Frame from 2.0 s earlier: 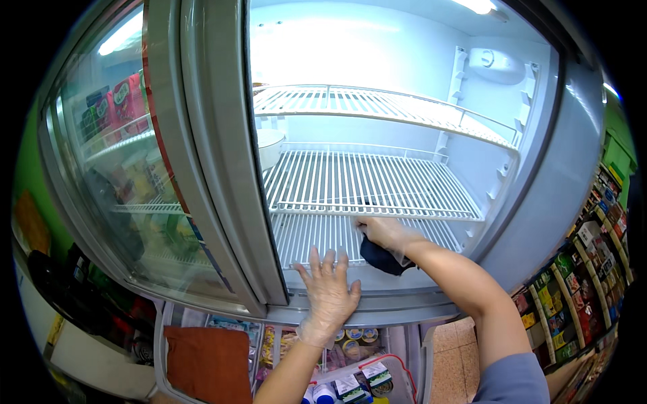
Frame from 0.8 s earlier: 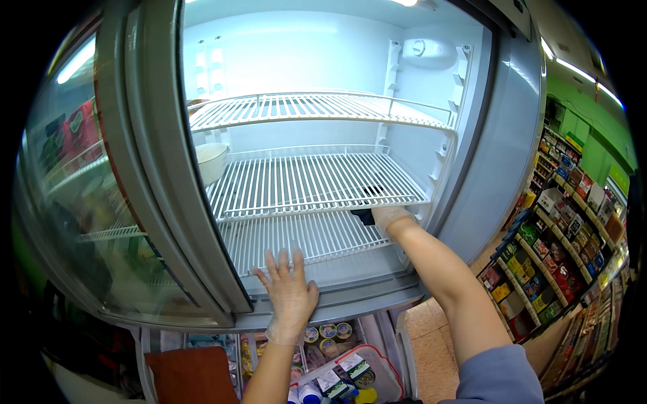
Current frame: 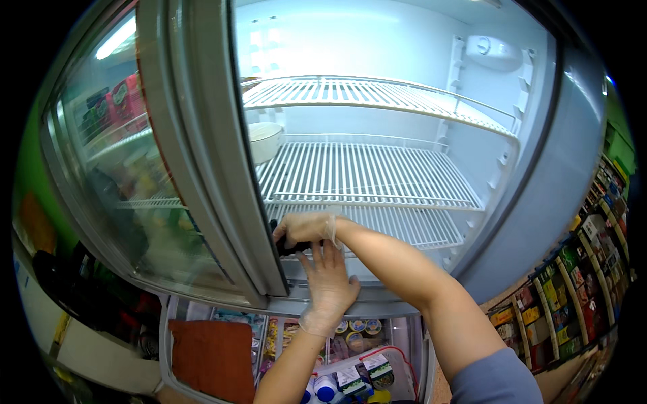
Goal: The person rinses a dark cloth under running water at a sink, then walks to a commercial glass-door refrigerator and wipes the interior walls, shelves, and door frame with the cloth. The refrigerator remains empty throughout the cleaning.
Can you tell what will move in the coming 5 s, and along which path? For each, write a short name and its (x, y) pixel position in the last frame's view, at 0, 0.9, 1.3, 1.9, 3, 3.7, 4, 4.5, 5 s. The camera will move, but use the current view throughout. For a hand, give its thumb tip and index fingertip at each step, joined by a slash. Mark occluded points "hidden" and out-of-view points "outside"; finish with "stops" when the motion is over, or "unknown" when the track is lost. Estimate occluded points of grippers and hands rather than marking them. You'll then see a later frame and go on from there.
dark navy cleaning cloth: (288, 242) (434, 220) (345, 254) (404, 202) (404, 196) (294, 188) (338, 178) (396, 183) (393, 267)
left hand: (353, 278)/(335, 241) (350, 272)/(325, 235) (335, 266)/(323, 237) (358, 272)/(328, 238) (351, 275)/(327, 237) (355, 280)/(329, 244) (349, 280)/(324, 240) (354, 277)/(331, 239) (348, 275)/(326, 236)
right hand: (288, 249)/(273, 247) (430, 234)/(421, 231) (335, 227)/(320, 212) (387, 198)/(394, 188) (410, 201)/(412, 190) (317, 187)/(313, 182) (395, 188)/(393, 185) (418, 193)/(417, 191) (417, 277)/(417, 280)

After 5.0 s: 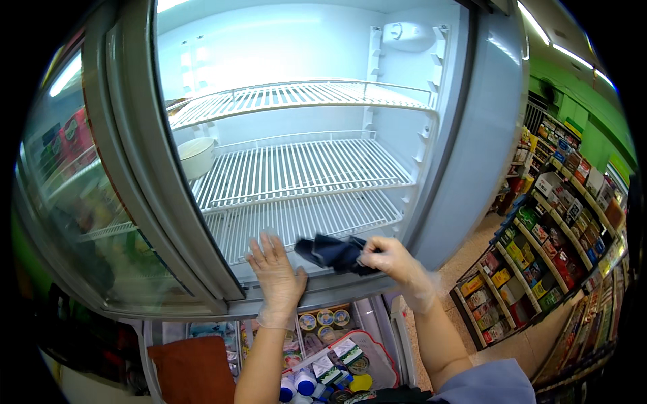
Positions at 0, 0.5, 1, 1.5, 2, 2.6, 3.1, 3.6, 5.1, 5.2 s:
dark navy cleaning cloth: (337, 254) (360, 238) (294, 252) (328, 262) (353, 269) (338, 272) (316, 266) (337, 301) (341, 252) (341, 244)
left hand: (300, 270)/(270, 236) (296, 264)/(272, 237) (282, 257)/(256, 235) (307, 280)/(300, 261) (316, 276)/(309, 265) (297, 282)/(309, 269) (283, 242)/(286, 231) (250, 262)/(284, 271) (296, 286)/(293, 273) (298, 288)/(294, 274)
right hand: (362, 259)/(364, 262) (350, 239)/(354, 233) (281, 265)/(276, 263) (346, 269)/(343, 263) (393, 246)/(394, 237) (380, 261)/(379, 250) (370, 264)/(367, 254) (416, 284)/(383, 293) (343, 229)/(347, 223) (343, 223)/(350, 214)

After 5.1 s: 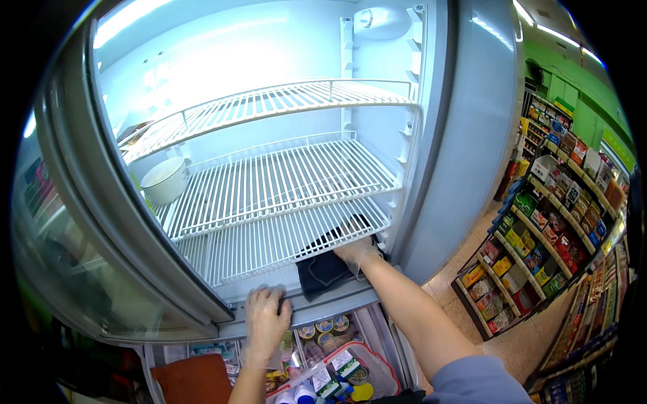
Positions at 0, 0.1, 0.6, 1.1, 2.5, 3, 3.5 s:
dark navy cleaning cloth: (332, 260) (330, 251) (325, 241) (326, 240) (331, 245) (331, 235) (317, 241)
right hand: (332, 237)/(335, 229) (331, 230)/(338, 219) (333, 226)/(340, 216) (336, 223)/(342, 214) (345, 230)/(348, 224) (344, 227)/(347, 221) (335, 231)/(336, 224)

